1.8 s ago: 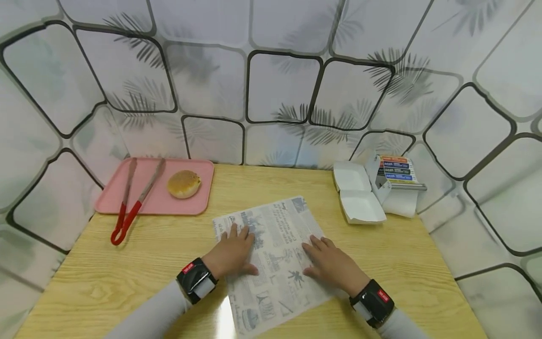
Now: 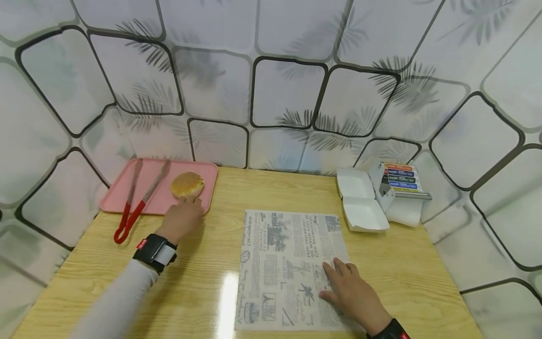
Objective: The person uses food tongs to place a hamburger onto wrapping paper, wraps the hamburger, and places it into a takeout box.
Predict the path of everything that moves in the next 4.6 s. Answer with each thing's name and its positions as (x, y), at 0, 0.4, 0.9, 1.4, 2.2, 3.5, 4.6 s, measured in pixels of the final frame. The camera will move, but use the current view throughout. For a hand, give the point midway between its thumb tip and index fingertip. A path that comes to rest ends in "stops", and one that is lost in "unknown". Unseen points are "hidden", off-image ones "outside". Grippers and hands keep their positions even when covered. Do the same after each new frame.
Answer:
pink plastic tray: (160, 186) (161, 187) (165, 188) (172, 192) (183, 197) stops
red-handled metal tongs: (135, 201) (135, 201) (142, 203) (152, 207) (165, 210) (167, 208) (234, 205)
hamburger: (187, 186) (187, 186) (192, 187) (199, 189) (212, 192) stops
left hand: (202, 214) (188, 214) (196, 215) (205, 217) (219, 220) (167, 204) (231, 193)
right hand: (321, 281) (322, 281) (321, 281) (322, 282) (322, 282) (322, 282) (278, 245)

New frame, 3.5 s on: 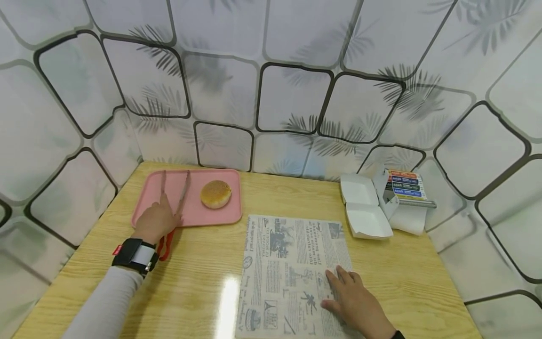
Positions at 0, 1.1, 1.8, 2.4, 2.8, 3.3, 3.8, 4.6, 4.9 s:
red-handled metal tongs: (172, 209) (238, 208) (280, 212) (278, 200) (259, 203) (249, 204) (245, 203) (246, 207) (247, 208)
left hand: (171, 205) (235, 196) (276, 204) (259, 257) (256, 280) (254, 284) stops
right hand: (324, 288) (281, 249) (279, 230) (290, 211) (272, 211) (264, 212) (260, 209) (260, 214) (262, 216)

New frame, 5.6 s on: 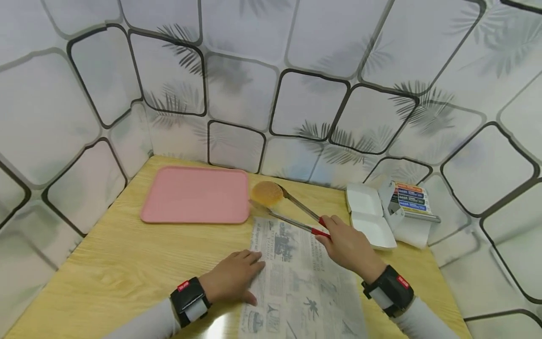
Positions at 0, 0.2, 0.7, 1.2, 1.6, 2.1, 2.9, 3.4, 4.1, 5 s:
red-handled metal tongs: (305, 218) (324, 240) (349, 285) (350, 293) (351, 298) (350, 300) (350, 302) (353, 284) (293, 202) (242, 189)
hamburger: (267, 194) (286, 213) (308, 251) (308, 261) (306, 267) (304, 269) (301, 273) stops
right hand: (319, 231) (340, 251) (366, 302) (367, 312) (368, 318) (366, 319) (367, 323) (370, 301) (312, 209) (272, 198)

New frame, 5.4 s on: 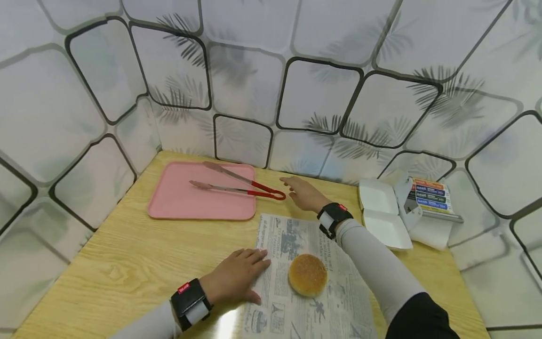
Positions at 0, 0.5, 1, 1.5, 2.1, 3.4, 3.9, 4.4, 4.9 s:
newsprint-patterned wrapping paper: (307, 301) (307, 301) (307, 301) (310, 297) (307, 288) (307, 282) (307, 283) (308, 284) (309, 286)
hamburger: (307, 275) (307, 275) (307, 275) (308, 272) (306, 262) stops
left hand: (266, 281) (268, 279) (268, 279) (271, 280) (279, 252) (292, 211) (299, 203) (319, 201) (314, 212)
right hand: (285, 188) (337, 232) (344, 259) (339, 269) (338, 282) (335, 283) stops

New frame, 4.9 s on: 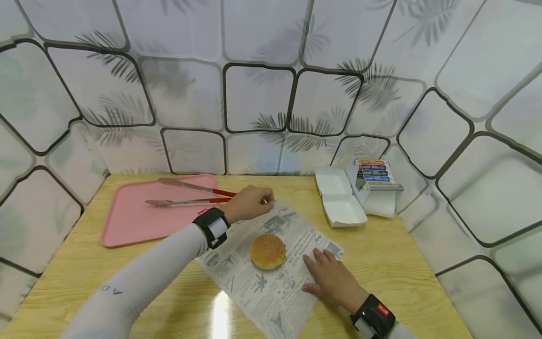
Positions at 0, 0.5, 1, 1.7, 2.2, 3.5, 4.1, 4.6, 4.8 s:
newsprint-patterned wrapping paper: (273, 276) (276, 278) (277, 275) (278, 276) (278, 277) (277, 273) (274, 261) (267, 251) (268, 251)
left hand: (273, 207) (267, 251) (265, 274) (274, 259) (277, 257) (273, 261) (265, 258) (257, 234) (263, 235)
right hand: (303, 271) (303, 270) (303, 270) (303, 270) (303, 271) (281, 325) (280, 261) (274, 231) (274, 231)

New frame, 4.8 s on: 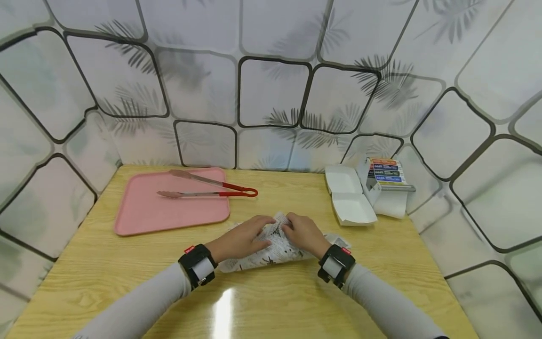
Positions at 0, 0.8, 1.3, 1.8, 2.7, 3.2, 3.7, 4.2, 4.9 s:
newsprint-patterned wrapping paper: (278, 247) (280, 246) (279, 246) (278, 249) (279, 249) (287, 247) stops
left hand: (273, 231) (278, 244) (276, 245) (271, 247) (278, 247) stops
right hand: (284, 227) (279, 226) (276, 246) (289, 251) (285, 241) (318, 248) (323, 237) (331, 240) (324, 221)

